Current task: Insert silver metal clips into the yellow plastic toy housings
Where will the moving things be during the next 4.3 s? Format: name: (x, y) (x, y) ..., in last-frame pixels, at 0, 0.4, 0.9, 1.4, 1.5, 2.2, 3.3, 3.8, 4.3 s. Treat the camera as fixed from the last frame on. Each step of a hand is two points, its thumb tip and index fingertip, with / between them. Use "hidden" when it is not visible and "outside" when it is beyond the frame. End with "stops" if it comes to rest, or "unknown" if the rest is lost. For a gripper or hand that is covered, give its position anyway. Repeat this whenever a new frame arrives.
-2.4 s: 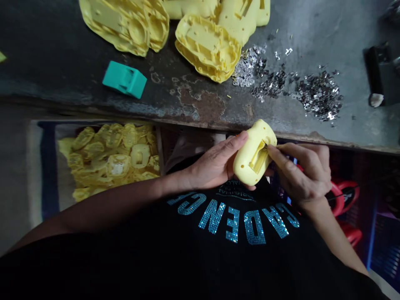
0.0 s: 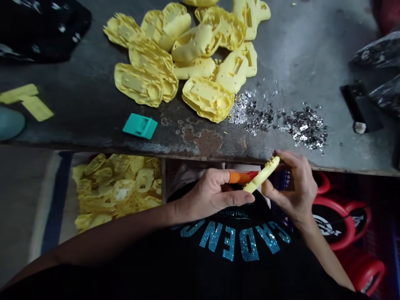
yellow plastic toy housing: (261, 175) (239, 180) (227, 154) (200, 156) (198, 157) (203, 162) (236, 190) (241, 191) (242, 188)
small silver metal clip: hidden hidden hidden hidden hidden (247, 145) (249, 178) stops
left hand: (259, 201)/(257, 186) (237, 174)/(251, 159) (221, 147)/(237, 134) (190, 149)/(211, 137) (187, 149)/(210, 138) (188, 154)/(212, 143) (226, 174)/(253, 175) (230, 174)/(254, 168) (229, 175)/(251, 162)
right hand: (262, 176)/(272, 154) (249, 174)/(250, 151) (289, 134)/(287, 132) (242, 129)/(238, 123) (241, 130)/(236, 125) (249, 145)/(249, 146) (249, 179)/(251, 179) (252, 179)/(254, 182) (255, 179)/(251, 182)

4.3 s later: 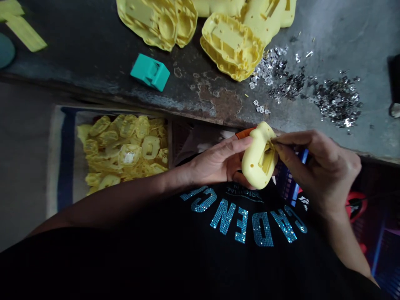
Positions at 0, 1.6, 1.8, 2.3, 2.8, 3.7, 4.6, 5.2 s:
yellow plastic toy housing: (232, 44) (230, 45) (257, 55) (260, 127) (255, 143) (261, 146) (260, 154) (258, 155)
small silver metal clip: hidden hidden hidden hidden hidden (300, 129) (282, 139) (284, 139)
right hand: (278, 146)/(275, 146) (261, 64)/(258, 64) (293, 80)/(289, 87) (285, 159)/(275, 158) (320, 119)/(318, 117) (302, 134)/(303, 134) (285, 151)/(279, 144) (288, 149)/(283, 138)

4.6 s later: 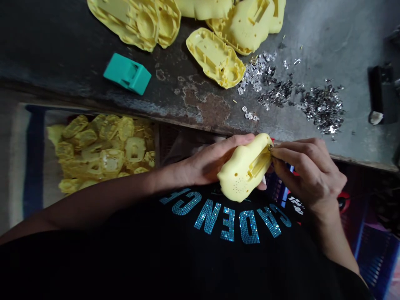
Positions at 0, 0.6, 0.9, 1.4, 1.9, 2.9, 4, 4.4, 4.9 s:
yellow plastic toy housing: (246, 167) (245, 166) (250, 167) (255, 155) (219, 170) (243, 156) (246, 159) stops
left hand: (260, 132)/(272, 161) (254, 132)/(276, 148) (261, 139)/(270, 139) (256, 177)/(263, 149) unknown
right hand: (273, 159)/(266, 154) (276, 158)/(270, 149) (265, 158)/(268, 140) (259, 156)/(264, 143) (234, 148)/(233, 147) (262, 150)/(265, 154) (260, 154)/(262, 157) stops

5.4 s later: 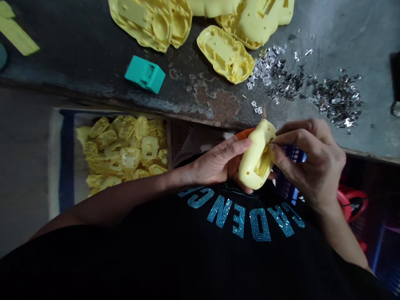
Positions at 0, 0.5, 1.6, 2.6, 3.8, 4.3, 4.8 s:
yellow plastic toy housing: (257, 155) (255, 153) (257, 157) (250, 149) (228, 125) (231, 125) (236, 130)
left hand: (255, 136)/(274, 131) (250, 133)/(275, 137) (253, 138)/(275, 136) (245, 155)/(254, 148) (216, 111)/(239, 106) (219, 110)/(242, 104) (222, 111)/(251, 111)
right hand: (269, 144)/(272, 148) (279, 150)/(270, 139) (283, 151)/(276, 145) (258, 147)/(269, 113) (268, 98)/(272, 98) (288, 106)/(287, 105) (279, 117)/(271, 116)

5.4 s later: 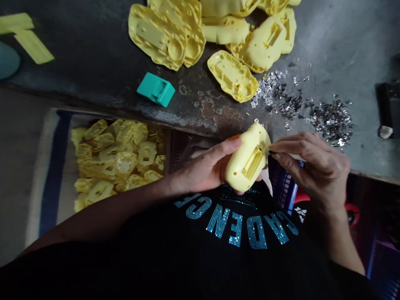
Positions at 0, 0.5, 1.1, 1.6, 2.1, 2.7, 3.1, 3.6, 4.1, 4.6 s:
yellow plastic toy housing: (248, 158) (250, 164) (253, 166) (254, 164) (258, 167) (262, 166) (264, 162) (256, 171) (258, 173) (256, 169)
small silver metal clip: (268, 151) (267, 158) hidden hidden hidden hidden hidden (273, 169) (268, 168) hidden
left hand: (245, 139)/(270, 141) (249, 144)/(272, 150) (250, 145)/(271, 146) (247, 143)/(272, 147) (255, 166)/(267, 141) (260, 182)/(267, 140) (258, 191)/(266, 139) (258, 154)/(272, 157) (258, 160)/(266, 156) (252, 149)/(273, 157)
right hand: (274, 154)/(270, 153) (272, 163)/(267, 162) (270, 165)/(254, 162) (279, 164)/(271, 156) (266, 172)/(271, 136) (271, 163)/(272, 165) (265, 164)/(272, 167) (271, 172)/(280, 173) (272, 171)/(274, 172) (278, 169)/(269, 163)

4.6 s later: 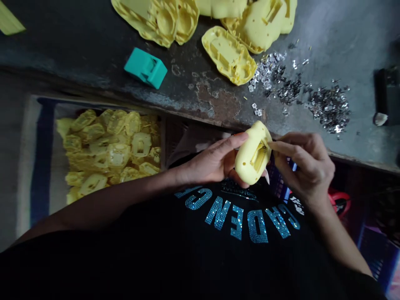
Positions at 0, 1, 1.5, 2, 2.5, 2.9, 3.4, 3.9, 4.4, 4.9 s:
yellow plastic toy housing: (253, 153) hidden hidden hidden (256, 146) (256, 149) (256, 146) (251, 150) (176, 144) hidden
yellow plastic toy housing: (229, 55) (229, 55) (229, 55) (229, 55) (229, 55) (229, 55) (229, 55) (229, 55) (229, 55) (240, 79)
small silver metal clip: hidden hidden hidden (264, 131) (272, 142) (269, 143) hidden hidden hidden hidden
right hand: (276, 153)/(266, 146) (243, 142)/(257, 141) (258, 143)/(266, 137) (266, 135)/(269, 135) (274, 144)/(278, 146) (269, 145)/(275, 147) (272, 145)/(274, 128) (258, 144)/(266, 107) (235, 105)/(231, 87) (275, 80)/(272, 91)

